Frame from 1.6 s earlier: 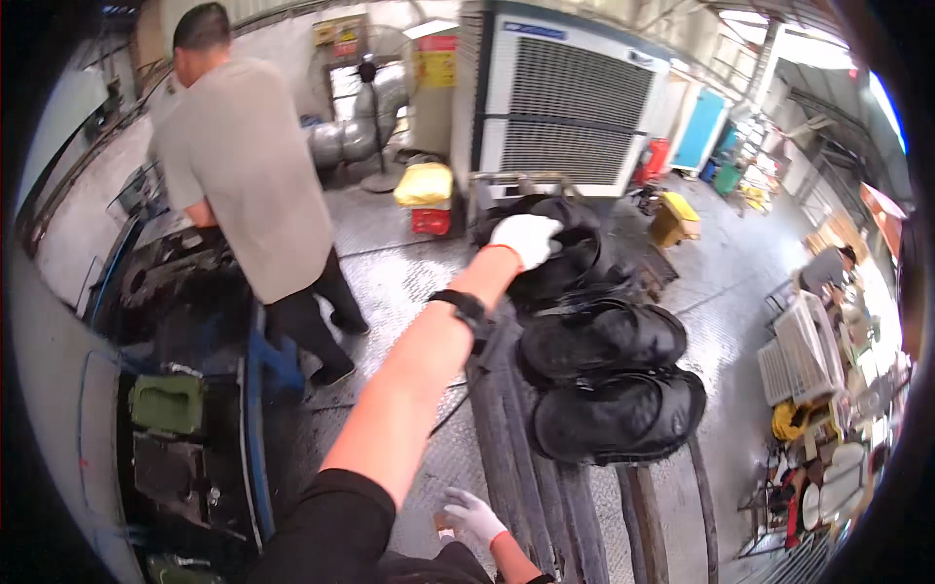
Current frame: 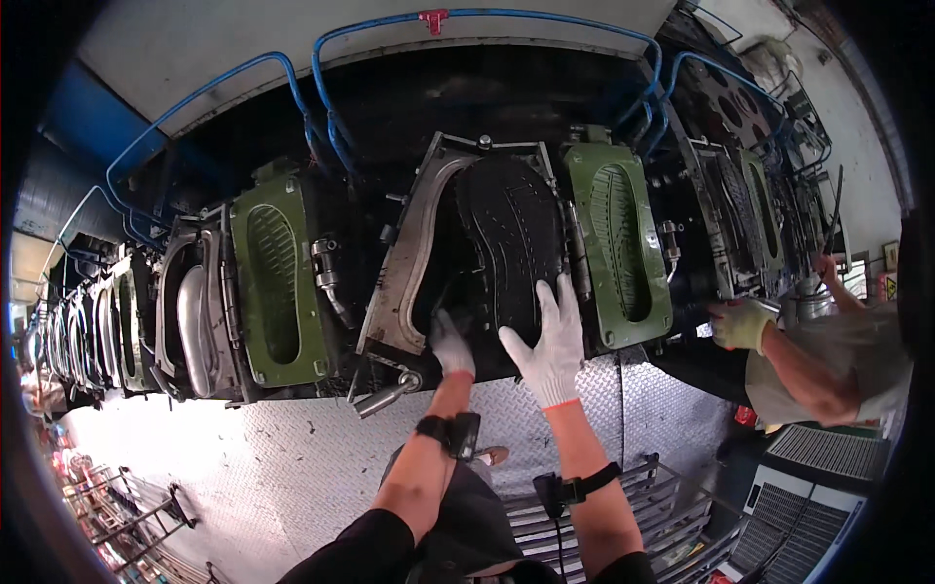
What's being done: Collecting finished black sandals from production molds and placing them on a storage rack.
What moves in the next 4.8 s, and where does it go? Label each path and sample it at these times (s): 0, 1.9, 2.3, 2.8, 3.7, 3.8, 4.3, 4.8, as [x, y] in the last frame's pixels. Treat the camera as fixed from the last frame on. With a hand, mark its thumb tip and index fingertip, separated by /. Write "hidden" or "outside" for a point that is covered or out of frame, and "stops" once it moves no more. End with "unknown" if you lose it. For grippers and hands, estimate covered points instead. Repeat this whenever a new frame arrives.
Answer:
black sandal: [511, 241] [510, 205] [595, 114] [760, 227] [766, 233] stops
right hand: [508, 330]/[546, 283] [518, 279]/[533, 221] [676, 179]/[638, 161] [761, 282]/[750, 267] [754, 317]/[741, 312] [758, 316]/[747, 304] [734, 270]/[739, 239] [725, 282]/[730, 240]

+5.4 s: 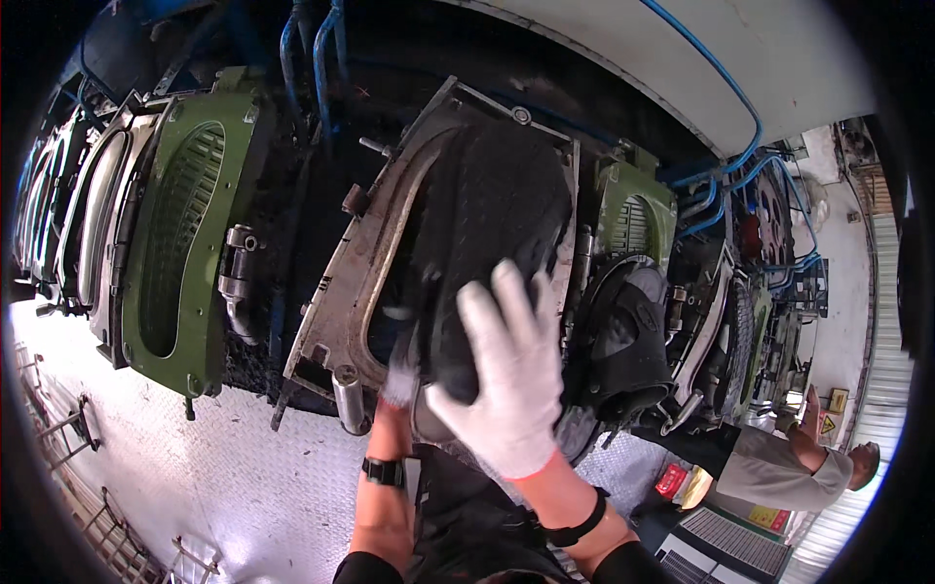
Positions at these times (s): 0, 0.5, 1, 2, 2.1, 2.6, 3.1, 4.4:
black sandal: [625, 347] [625, 347] [625, 347] outside outside hidden hidden hidden
black sandal: [494, 248] [710, 165] [633, 370] outside outside hidden hidden hidden
black sandal: hidden hidden hidden hidden hidden [750, 400] [750, 400] [765, 354]
silver metal shoe last: [432, 409] [456, 325] [462, 280] hidden hidden hidden [399, 245] [399, 245]
left hand: [407, 331]/[429, 311] [383, 379]/[404, 362] [403, 422]/[394, 398] outside outside outside [617, 417]/[605, 404] [641, 404]/[628, 383]
right hand: [456, 380]/[468, 289] [780, 286]/[785, 256] [629, 459]/[625, 427] outside outside [626, 547]/[624, 535] [694, 486]/[701, 470] [758, 399]/[780, 360]

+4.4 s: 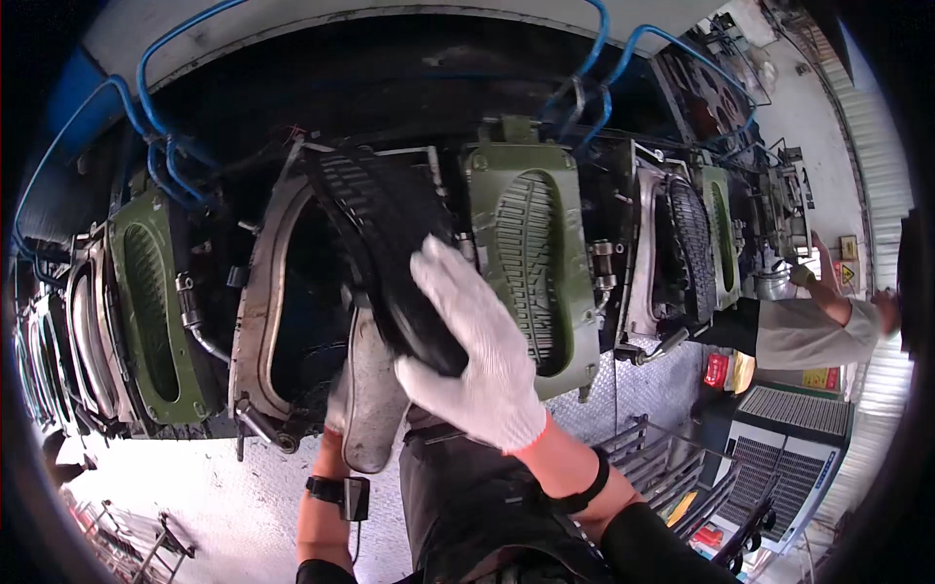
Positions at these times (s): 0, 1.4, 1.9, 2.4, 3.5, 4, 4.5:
black sandal: [394, 255] [730, 275] [730, 275] [730, 275] [730, 275] [758, 287] [771, 552]
black sandal: [690, 245] [690, 245] [701, 257] [688, 239] [725, 293] [718, 293] [783, 554]
silver metal shoe last: [374, 387] [418, 303] [418, 303] [418, 303] [418, 303] hidden hidden
silver metal shoe last: hidden hidden hidden [639, 359] [700, 280] hidden hidden
left hand: [369, 369]/[366, 344] [597, 321]/[585, 309] [629, 300]/[634, 287] [621, 324]/[623, 315] [709, 363]/[709, 349] [757, 300]/[752, 291] [768, 549]/[765, 555]
right hand: [422, 349]/[427, 252] [741, 347]/[739, 333] [699, 342]/[708, 313] [688, 301]/[702, 254] [720, 333]/[715, 318] [738, 361]/[726, 333] [748, 410]/[743, 399]

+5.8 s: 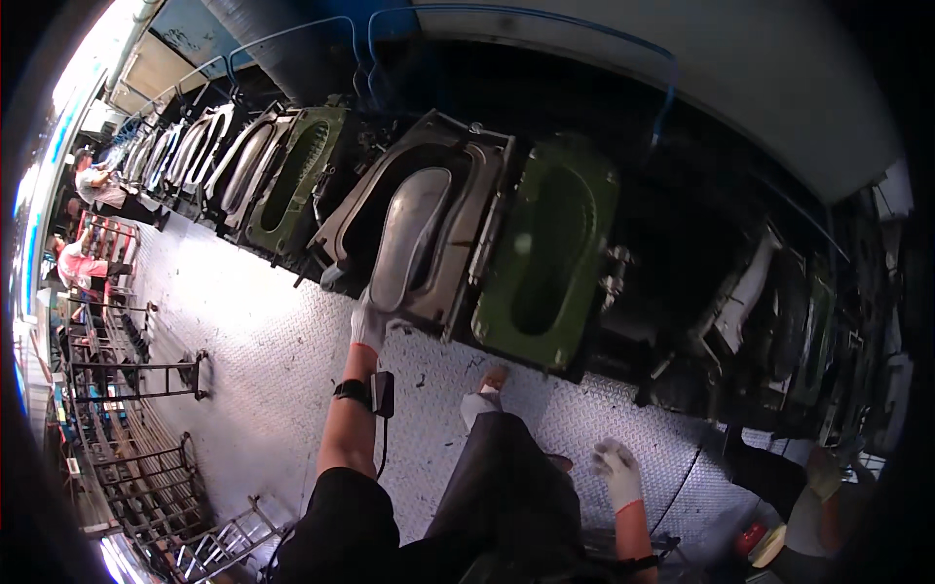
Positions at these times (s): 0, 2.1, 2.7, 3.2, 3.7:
black sandal: [782, 321] [782, 321] [783, 325] [816, 290] [858, 388]
silver metal shoe last: [408, 237] [611, 226] [611, 226] hidden hidden
silver metal shoe last: hidden hidden hidden [792, 362] [815, 340]
left hand: [377, 297]/[384, 292] [717, 381]/[712, 368] [735, 344]/[734, 336] [701, 379]/[703, 377] [697, 348]/[693, 338]
right hand: [606, 454]/[606, 441] [779, 388]/[802, 364] [753, 382]/[786, 346] [828, 329]/[836, 307] [853, 437]/[850, 419]

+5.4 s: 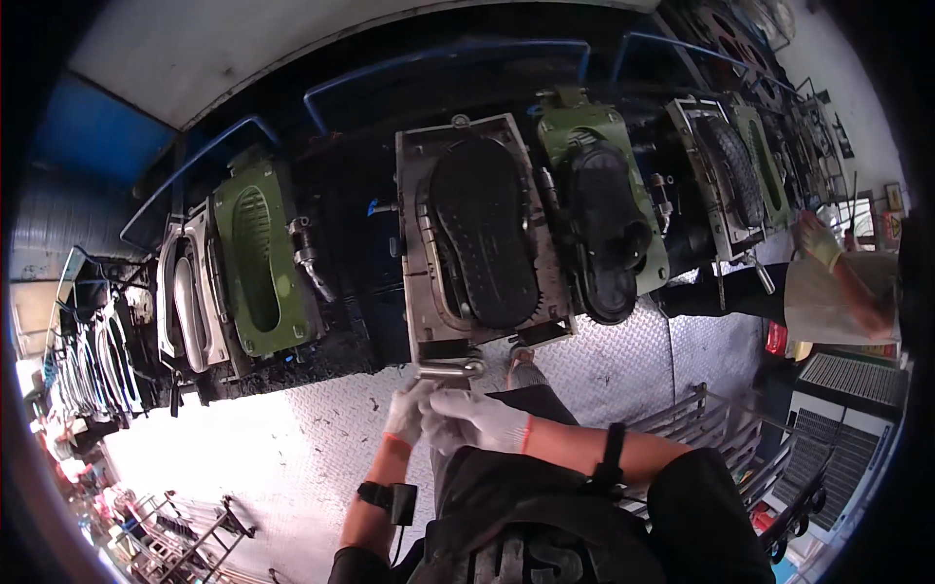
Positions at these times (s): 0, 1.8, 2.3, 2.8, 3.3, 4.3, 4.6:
black sandal: [608, 231] [608, 231] [608, 231] [743, 257] [740, 509] hidden hidden
black sandal: [485, 234] [665, 114] [656, 237] [715, 293] [736, 524] hidden hidden
silver metal shoe last: hidden [467, 280] [421, 214] stops
hinged metal mold frame with lever: hidden hidden [738, 167] [738, 167] [738, 167] [738, 167] [711, 174]
left hand: [425, 381]/[434, 380] [450, 332]/[457, 319] [560, 294]/[543, 267] [721, 285]/[719, 272] [733, 520]/[729, 515] [675, 346]/[666, 346] [680, 347]/[672, 347]
right hand: [440, 397]/[429, 407] [732, 195]/[697, 142] [655, 299]/[653, 271] [672, 347]/[665, 327] [691, 393]/[691, 376] [745, 284]/[735, 273] [718, 284]/[719, 299]

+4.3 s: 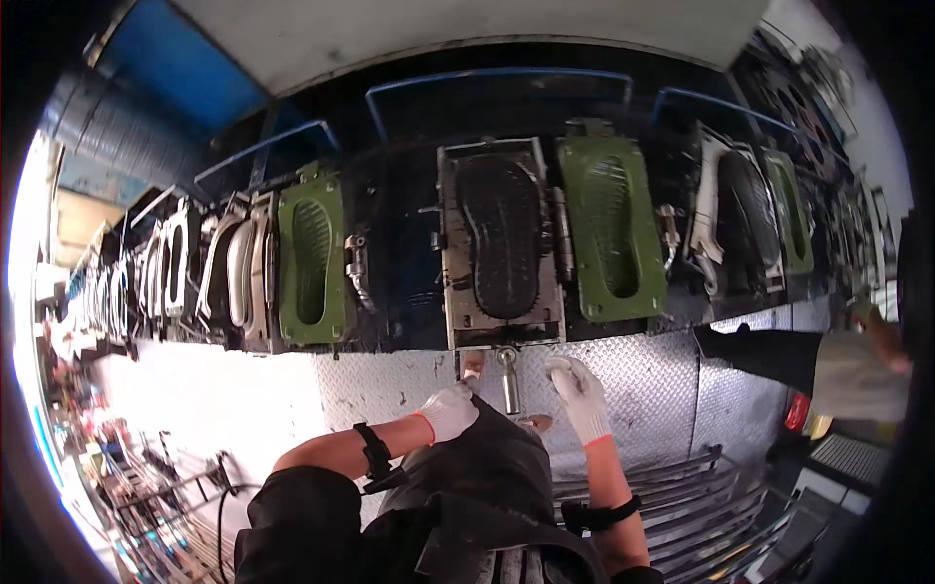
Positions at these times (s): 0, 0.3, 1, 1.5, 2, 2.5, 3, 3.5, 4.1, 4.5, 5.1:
black sandal: [501, 237] [501, 237] [501, 237] [501, 237] [502, 212] [517, 159] [667, 195] [797, 245] stops
black sandal: [748, 212] [748, 212] [748, 212] [748, 212] [748, 212] [748, 212] [748, 212] [748, 212] [747, 208] [782, 172] [805, 263]
silver metal shoe last: hidden hidden hidden hidden hidden [492, 289] [525, 221] [553, 228] stops
silver metal shoe last: hidden hidden hidden hidden hidden hidden hidden hidden hidden [686, 293] [711, 230]
hinged metal mold frame with lever: [457, 248] [456, 250] [412, 241] [412, 241] [412, 241] [412, 241] [412, 241] [412, 241] hidden hidden hidden
left hand: [467, 416]/[461, 413] [474, 419]/[470, 417] [412, 377]/[407, 378] [448, 269]/[445, 265] [499, 267]/[512, 258] [483, 301]/[496, 297] [455, 273]/[467, 268] [645, 394]/[647, 403] [701, 272]/[701, 269] [685, 314]/[685, 316] [705, 246]/[703, 241]
right hand: [550, 379]/[552, 364] [495, 367]/[495, 383] [509, 344]/[499, 336] [505, 315]/[519, 262] [499, 322]/[498, 263] [537, 209]/[545, 161] [728, 270]/[710, 243] [803, 284]/[792, 273] [741, 268]/[753, 230] [803, 218]/[807, 198] [807, 302]/[801, 288]

